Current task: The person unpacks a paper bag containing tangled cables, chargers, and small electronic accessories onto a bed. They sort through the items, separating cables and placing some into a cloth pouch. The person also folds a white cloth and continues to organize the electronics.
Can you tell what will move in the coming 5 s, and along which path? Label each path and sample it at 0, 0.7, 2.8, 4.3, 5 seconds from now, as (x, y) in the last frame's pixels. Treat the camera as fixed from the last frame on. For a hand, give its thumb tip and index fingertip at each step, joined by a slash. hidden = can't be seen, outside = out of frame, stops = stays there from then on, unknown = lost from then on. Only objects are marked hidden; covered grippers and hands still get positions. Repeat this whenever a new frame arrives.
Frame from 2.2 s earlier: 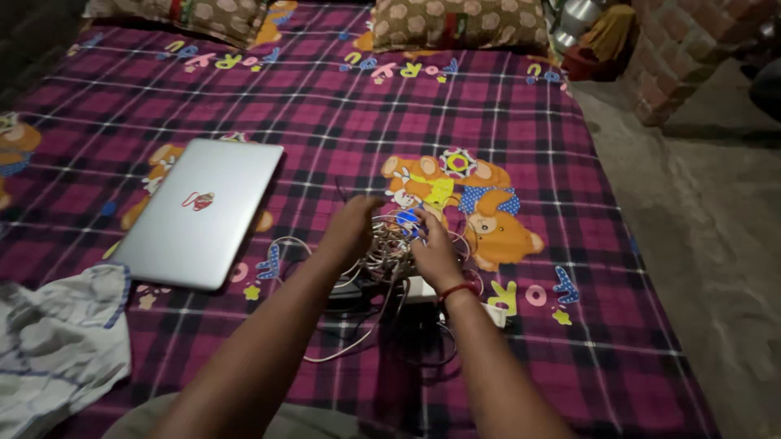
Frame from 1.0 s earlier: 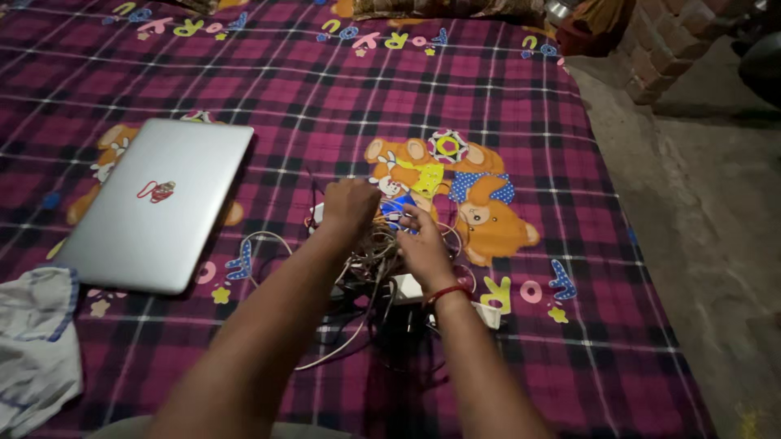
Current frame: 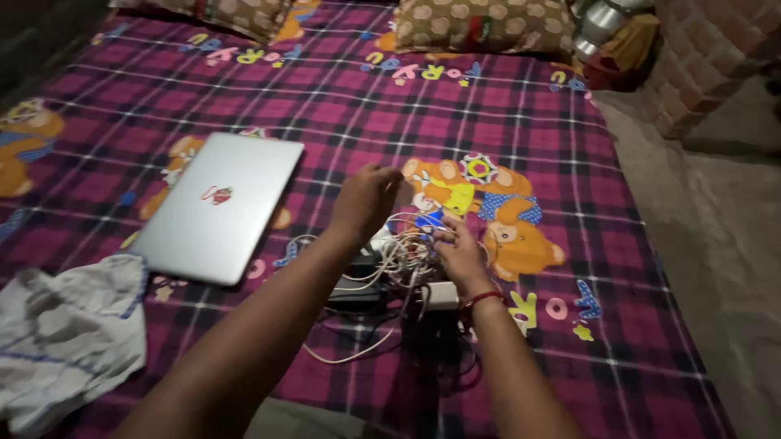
white oblong device: (400, 191) (275, 233) outside hidden hidden
tangle of cables and adapters: (397, 266) (393, 268) (395, 265) (395, 265) (419, 261)
left hand: (397, 181)/(400, 180) (249, 240)/(244, 224) outside (234, 283)/(214, 249) (421, 221)/(418, 203)
right hand: (436, 245)/(441, 220) (423, 255)/(427, 229) (409, 289)/(416, 259) (417, 297)/(421, 271) (415, 302)/(419, 276)

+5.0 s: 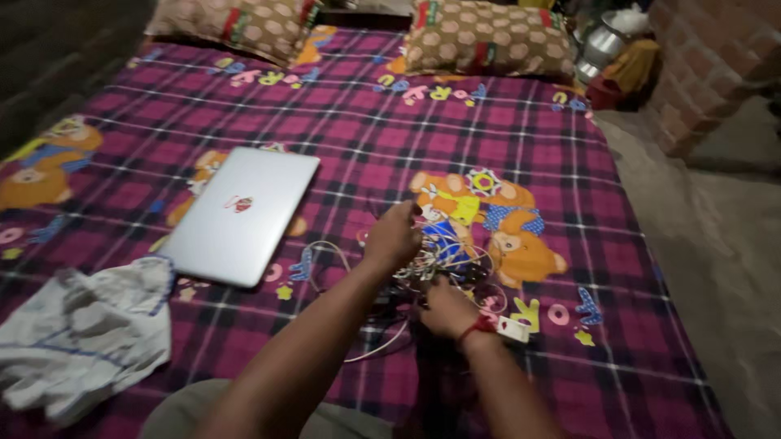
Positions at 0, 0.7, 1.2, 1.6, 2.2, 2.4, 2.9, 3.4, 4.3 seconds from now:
blue smartphone: (442, 241) (442, 241) (442, 241) (442, 241) (442, 241) (442, 241) (448, 244) (453, 248) (448, 192)
tangle of cables and adapters: (421, 271) (424, 275) (416, 281) (415, 281) (420, 287) (414, 292) (418, 286) (424, 289) (413, 290)
left hand: (420, 228)/(417, 212) (395, 232)/(398, 227) (389, 257)/(388, 251) (394, 267)/(398, 256) (405, 295)/(406, 294) (412, 266)/(411, 264) (424, 225)/(433, 216) (433, 225)/(431, 222) (426, 183)/(422, 181)
right hand: (415, 307)/(419, 283) (413, 307)/(420, 285) (443, 281)/(445, 276) (453, 279)/(458, 274) (452, 278)/(456, 275) (454, 278)/(459, 276) (448, 274)/(449, 272) stops

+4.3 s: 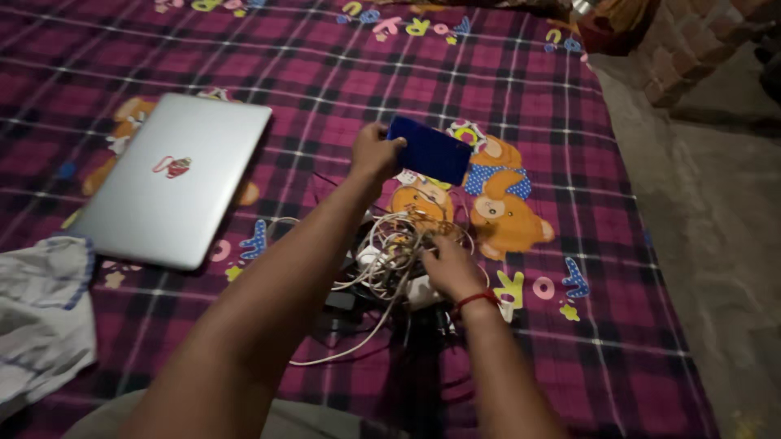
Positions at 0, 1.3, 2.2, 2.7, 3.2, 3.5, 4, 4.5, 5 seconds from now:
blue smartphone: (428, 150) (191, 190) outside outside outside outside outside outside outside
left hand: (403, 141)/(399, 137) (120, 210)/(131, 205) outside outside outside outside outside outside outside
right hand: (424, 252)/(430, 239) (423, 292)/(426, 268) (412, 300)/(415, 272) (409, 302)/(414, 274) (403, 320)/(409, 286) (395, 323)/(401, 288) (395, 325)/(400, 290) (415, 313)/(418, 285) (420, 306)/(426, 278)

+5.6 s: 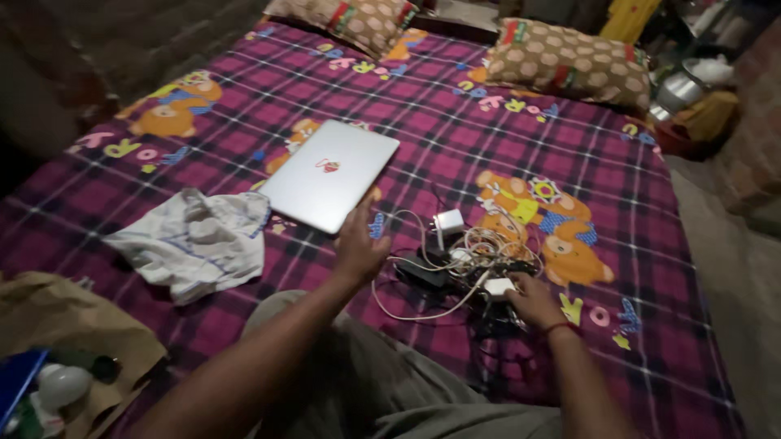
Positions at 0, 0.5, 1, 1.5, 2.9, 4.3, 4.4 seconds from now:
tangle of cables and adapters: (470, 266) (470, 266) (475, 268) (481, 267) (477, 258) (469, 248) (470, 242)
white charger block: (499, 288) (499, 288) (499, 288) (500, 290) (544, 256) (555, 278) (556, 278)
left hand: (386, 238)/(368, 195) (455, 241)/(451, 201) (477, 231)/(475, 206) (496, 229)/(489, 210) (464, 223)/(466, 216) (491, 245)/(494, 240) (495, 231)/(494, 230)
right hand: (507, 291)/(512, 275) (510, 276)/(516, 264) (513, 271)/(518, 260) (510, 276)/(517, 259) (542, 258)/(543, 266) (542, 277)/(563, 265) (543, 278)/(568, 267)

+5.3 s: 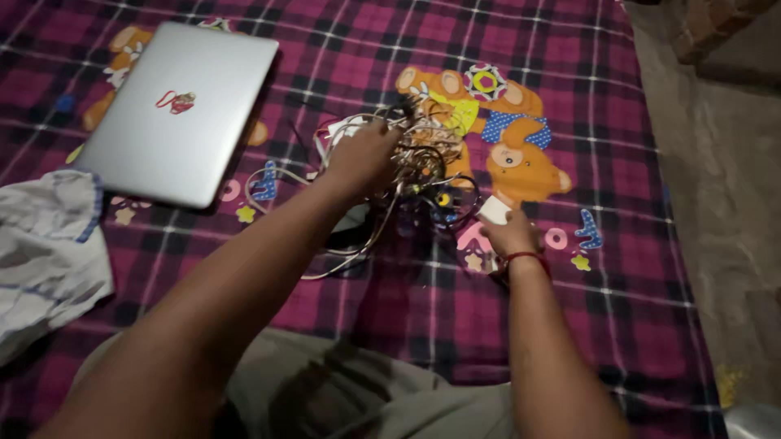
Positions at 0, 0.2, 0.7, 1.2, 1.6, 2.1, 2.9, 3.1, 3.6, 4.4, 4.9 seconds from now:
white cloth with blue border: (49, 259) (49, 259) (49, 259) (49, 259) (49, 259) (49, 259) (49, 259) (49, 259) (49, 259) (49, 259) (18, 256)
tangle of cables and adapters: (393, 177) (386, 172) (378, 177) (384, 154) (377, 136) (376, 144) stops
white charger block: (495, 212) (495, 212) (489, 219) (489, 198) (485, 173) (485, 180) stops
left hand: (392, 165)/(394, 141) (373, 215)/(376, 191) (345, 224)/(351, 205) (370, 193)/(375, 174) (388, 191)/(381, 153) (333, 203)/(314, 174) (333, 184)/(329, 166) (322, 203)/(322, 186) (304, 281)/(308, 254) (108, 282)/(108, 266) (28, 262)/(33, 252)
right hand: (482, 231)/(504, 214) (470, 247)/(510, 209) (477, 234)/(501, 206) (477, 207)/(498, 191) (472, 199)/(493, 170) (464, 211)/(465, 206) (448, 205)/(456, 190) (447, 212)/(448, 210) (401, 243)/(391, 224) (386, 269)/(375, 246) (382, 271)/(372, 248)

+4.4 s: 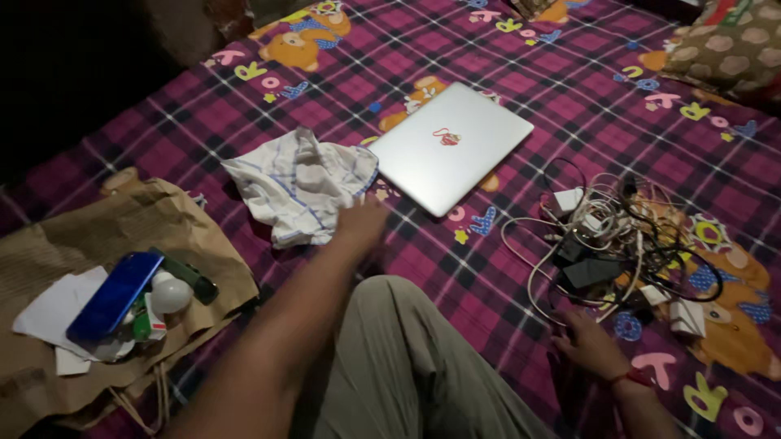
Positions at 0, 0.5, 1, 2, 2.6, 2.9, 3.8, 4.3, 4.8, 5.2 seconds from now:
white cloth with blue border: (300, 185) (295, 178) (441, 229) (629, 276) (729, 239) (666, 270) (562, 316) (541, 343) (540, 328) (536, 324)
left hand: (379, 225)/(382, 215) (359, 188)/(361, 183) (525, 188)/(527, 182) (656, 220)/(658, 220) (689, 139)/(668, 121) (634, 94)/(630, 95) (445, 301)/(452, 302) (451, 262)/(462, 262) (490, 233)/(493, 227) (494, 233)/(503, 208)
right hand: (557, 340)/(554, 315) (554, 340)/(554, 315) (597, 301)/(602, 275) outside outside outside outside outside/(711, 438) (712, 380)/(711, 375) (703, 358)/(706, 347)

